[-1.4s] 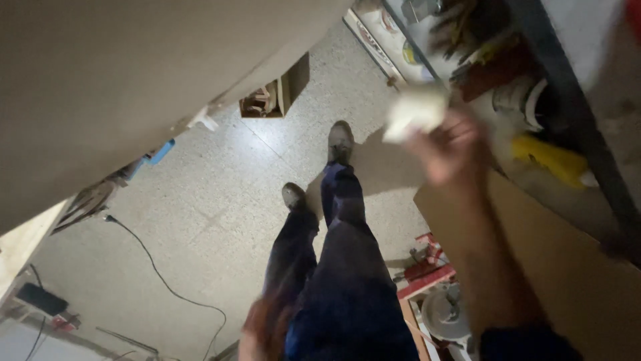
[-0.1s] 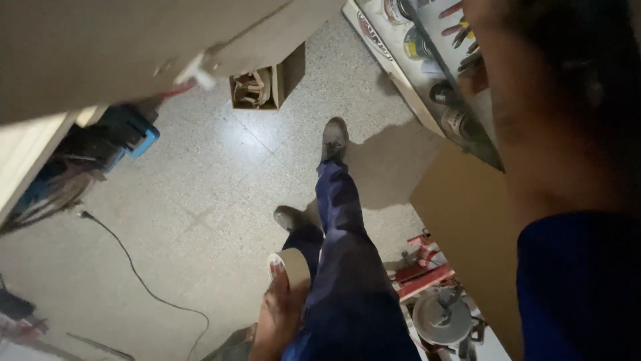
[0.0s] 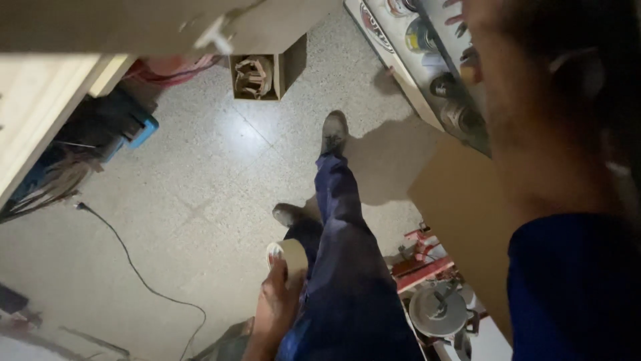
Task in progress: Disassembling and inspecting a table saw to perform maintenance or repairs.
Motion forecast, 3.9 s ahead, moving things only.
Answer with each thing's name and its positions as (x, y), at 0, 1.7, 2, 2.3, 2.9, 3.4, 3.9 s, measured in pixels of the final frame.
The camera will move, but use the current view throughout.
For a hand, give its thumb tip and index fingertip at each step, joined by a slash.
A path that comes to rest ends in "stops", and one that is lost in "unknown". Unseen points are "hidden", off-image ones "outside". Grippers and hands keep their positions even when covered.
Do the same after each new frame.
roll of masking tape: (287, 258) hidden hidden hidden outside outside outside

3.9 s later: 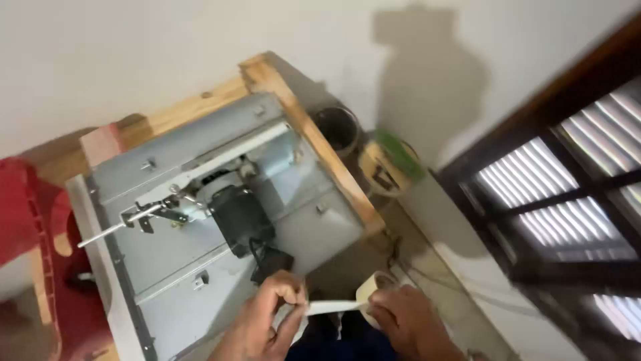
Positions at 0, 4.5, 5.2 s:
strip of masking tape: (333, 307) (180, 175) (179, 167)
left hand: (300, 305)/(292, 302) (163, 169)/(167, 169) (160, 164)/(165, 166)

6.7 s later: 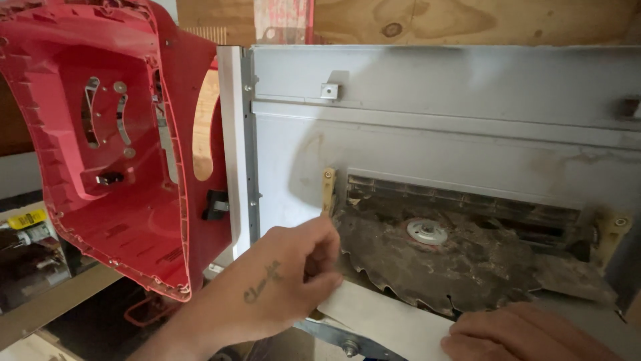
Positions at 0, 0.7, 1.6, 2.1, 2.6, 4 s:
strip of masking tape: (386, 321) (406, 334) (401, 326) (384, 331) (381, 319) (351, 302)
left hand: (336, 273)/(325, 277) (373, 360)/(389, 315) outside/(390, 323) outside/(376, 329) (387, 360)/(386, 328) outside/(414, 345)
right hand: outside/(434, 342) outside/(437, 349) outside/(412, 324) outside/(406, 354) (395, 333)/(426, 352) outside

